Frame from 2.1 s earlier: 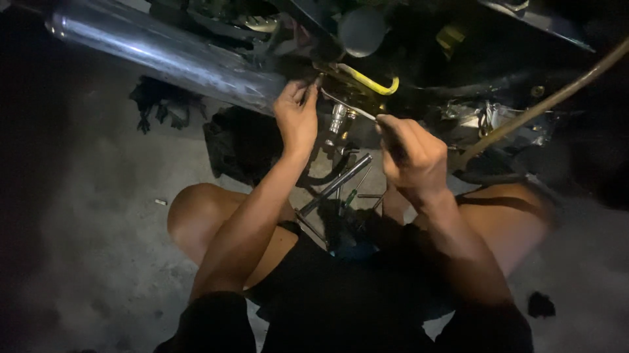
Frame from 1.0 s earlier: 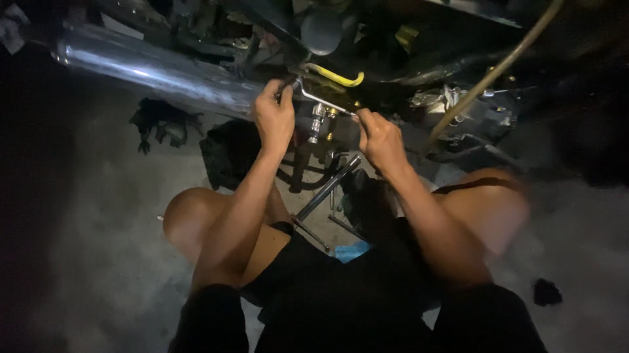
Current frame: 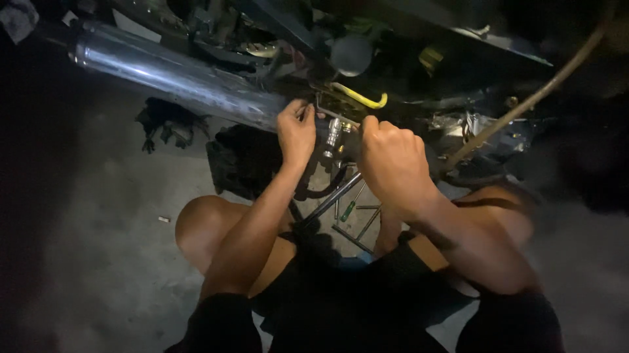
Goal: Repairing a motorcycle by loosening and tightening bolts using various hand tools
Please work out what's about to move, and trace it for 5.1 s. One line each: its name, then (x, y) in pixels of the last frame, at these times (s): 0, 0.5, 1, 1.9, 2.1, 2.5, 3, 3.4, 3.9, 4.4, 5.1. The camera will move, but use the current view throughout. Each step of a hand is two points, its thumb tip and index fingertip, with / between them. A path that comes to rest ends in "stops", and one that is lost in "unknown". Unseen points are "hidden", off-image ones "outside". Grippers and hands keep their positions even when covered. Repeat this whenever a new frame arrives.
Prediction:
silver offset ring wrench: (350, 123) (343, 111) (345, 113) (358, 125) (357, 129) (350, 125) (356, 123) (355, 136) (350, 128) (349, 124) (360, 127)
left hand: (312, 107)/(316, 105) (315, 107)/(316, 108) (313, 110)/(314, 105) (310, 108)/(313, 109) (312, 111)/(314, 114) (312, 110)/(311, 111) (313, 110)/(313, 110) (318, 118)/(318, 112) (314, 121)/(315, 114) (313, 117)/(318, 115) (320, 115)/(320, 115)
right hand: (373, 136)/(374, 139) (372, 119)/(370, 113) (378, 118)/(383, 117) (372, 135)/(389, 142) (366, 146)/(381, 127) (358, 132)/(369, 128) (372, 134)/(367, 110) (374, 145)/(369, 143) (376, 136)/(373, 136) (374, 136)/(369, 133) (378, 138)/(378, 114)

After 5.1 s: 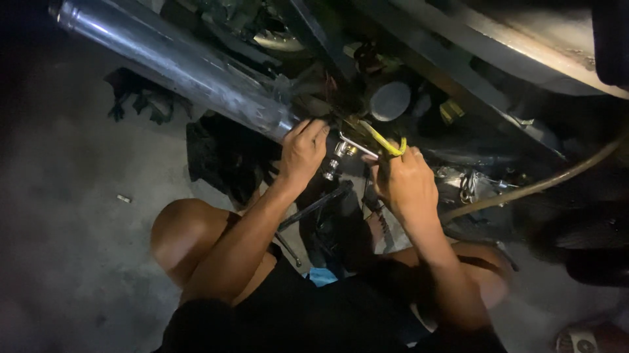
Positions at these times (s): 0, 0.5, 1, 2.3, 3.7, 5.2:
silver offset ring wrench: (367, 151) (365, 153) (363, 154) (367, 156) (366, 161) (377, 168)
left hand: (327, 127)/(327, 127) (324, 126)/(327, 127) (326, 128)/(328, 128) (329, 132)/(331, 131) (323, 131)/(326, 135) (325, 140)/(326, 133)
right hand: (381, 166)/(388, 143) (374, 171)/(378, 146) (366, 166)/(369, 148) (386, 173)/(376, 161) (375, 179)/(377, 159) (396, 174)/(389, 174)

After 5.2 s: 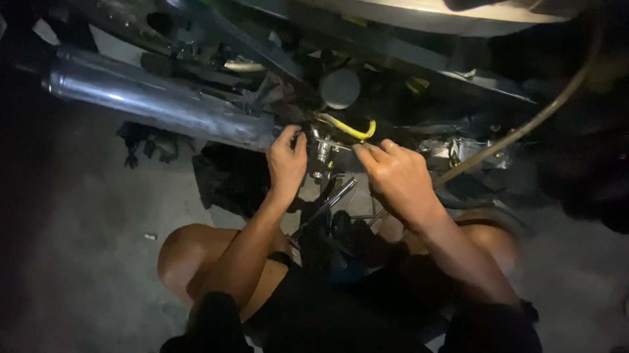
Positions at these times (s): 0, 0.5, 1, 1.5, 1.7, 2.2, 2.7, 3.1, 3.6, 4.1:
silver offset ring wrench: (346, 148) (340, 142) (340, 142) (337, 141) (336, 143) (341, 150) (343, 158) (334, 154) (334, 151) (325, 150)
left hand: (302, 136)/(303, 129) (304, 131)/(302, 130) (295, 125)/(297, 136) (293, 127)/(296, 132) (292, 126)/(296, 129) (297, 132)/(298, 130) (310, 136)/(306, 130) (303, 130)/(295, 121) (302, 129)/(298, 125) (303, 123)/(299, 120)
right hand: (364, 150)/(360, 151) (368, 149)/(361, 145) (374, 154)/(371, 153) (375, 151)/(368, 148) (373, 148)/(367, 149) (374, 163)/(371, 156) (351, 166)/(348, 181) (345, 165)/(340, 161) (347, 163)/(344, 163) (338, 164)/(333, 154)

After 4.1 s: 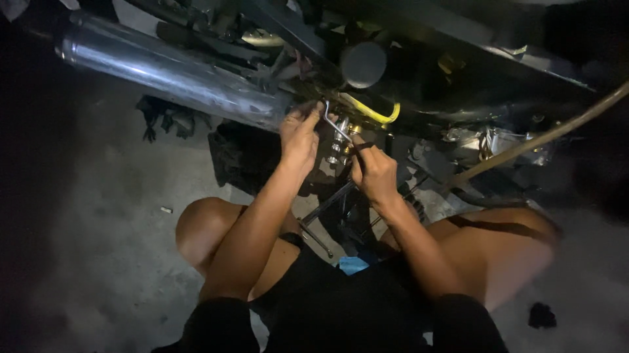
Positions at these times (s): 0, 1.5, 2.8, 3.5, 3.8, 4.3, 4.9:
left hand: (323, 106)/(320, 103) (324, 109)/(328, 112) (333, 200)/(340, 196) (315, 190)/(321, 184) (316, 191)/(322, 186) stops
right hand: (358, 151)/(353, 140) (366, 138)/(366, 137) (376, 207)/(376, 201) (380, 205)/(380, 198) (377, 198)/(381, 198) (382, 201)/(384, 197) (377, 203)/(379, 197)

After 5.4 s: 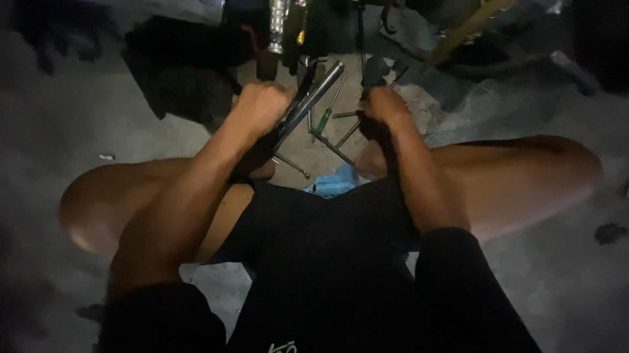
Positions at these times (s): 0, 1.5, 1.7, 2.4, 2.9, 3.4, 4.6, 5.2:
gold brake pedal lever: (303, 24) (303, 24) (303, 24) (303, 24) (303, 24) (313, 29) outside (359, 20)
left hand: (284, 101)/(285, 99) (274, 97)/(278, 97) (274, 95)/(275, 98) (265, 104)/(265, 108) (274, 106)/(267, 106) (286, 98)/(283, 102) (285, 90)/(284, 95) (289, 96)/(285, 94)
right hand: (366, 108)/(373, 103) (369, 103)/(370, 105) (370, 105)/(370, 106) (367, 101)/(369, 106) (369, 105)/(371, 109) (306, 32)/(302, 37) (356, 44)/(365, 41) (345, 67)/(358, 62)

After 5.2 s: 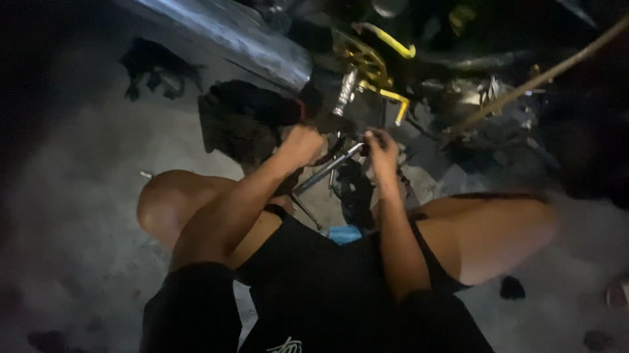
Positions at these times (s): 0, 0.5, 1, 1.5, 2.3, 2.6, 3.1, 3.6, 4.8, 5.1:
gold brake pedal lever: (396, 97) (396, 97) (396, 97) (396, 97) (396, 97) (396, 97) (396, 97) (396, 97) (379, 116) (376, 113)
left hand: (316, 148)/(313, 147) (314, 155)/(309, 150) (321, 146)/(317, 147) (323, 152)/(323, 144) (324, 143)/(316, 146) (322, 140)/(322, 132) (326, 142)/(324, 138) (317, 149)/(311, 148) (317, 160)/(313, 157) (316, 164)/(310, 162)
right hand: (366, 135)/(376, 133) (343, 183)/(347, 175) (361, 181)/(361, 185) (361, 182)/(363, 185) (406, 154)/(413, 149) (405, 153)/(411, 152) (391, 159)/(396, 162) (392, 158)/(396, 159) (354, 121)/(363, 114) (354, 109)/(359, 103)

